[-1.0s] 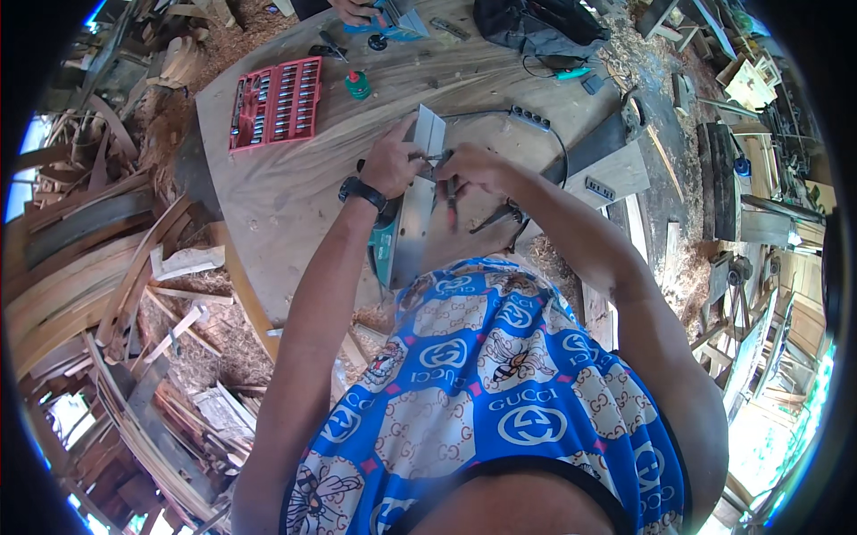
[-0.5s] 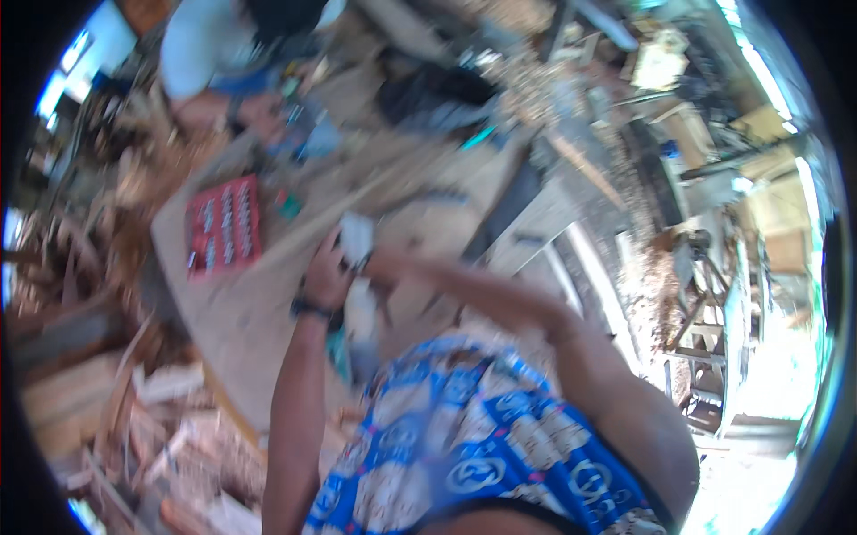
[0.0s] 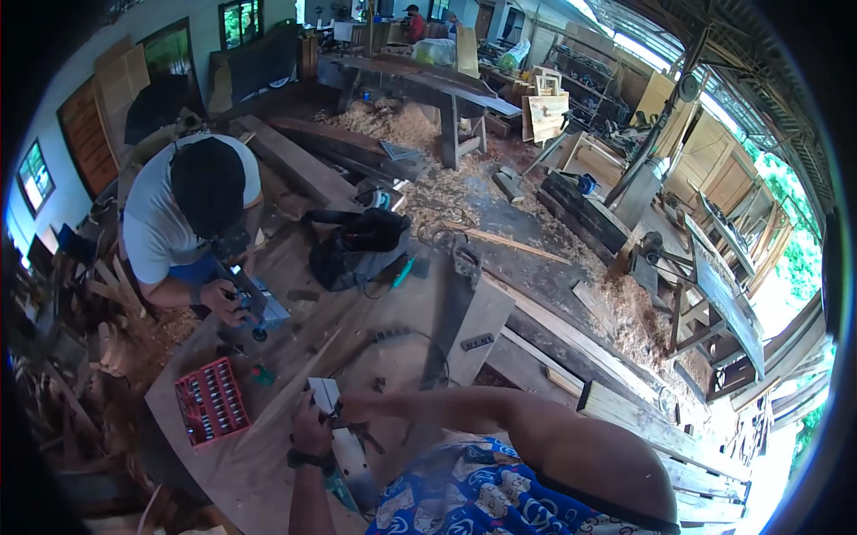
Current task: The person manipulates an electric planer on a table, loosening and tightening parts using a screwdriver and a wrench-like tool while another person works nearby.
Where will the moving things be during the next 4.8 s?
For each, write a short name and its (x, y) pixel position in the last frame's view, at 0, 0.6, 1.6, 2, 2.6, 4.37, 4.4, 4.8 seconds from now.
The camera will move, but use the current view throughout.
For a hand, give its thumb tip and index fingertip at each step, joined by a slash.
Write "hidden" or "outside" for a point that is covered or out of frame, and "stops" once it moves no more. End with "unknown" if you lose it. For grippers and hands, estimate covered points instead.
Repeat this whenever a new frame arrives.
left hand: (329, 418)/(325, 409) (335, 415)/(328, 411) (333, 413)/(325, 404) (321, 413)/(312, 390) (316, 416)/(324, 406) (320, 415)/(325, 402) (324, 416)/(328, 403) (345, 415)/(345, 407)
right hand: (336, 427)/(348, 423) (344, 419)/(352, 420) (338, 421)/(346, 415) (344, 419)/(345, 411) (343, 417)/(346, 415) (352, 419)/(354, 410) (351, 422)/(354, 412) (358, 415)/(354, 411)

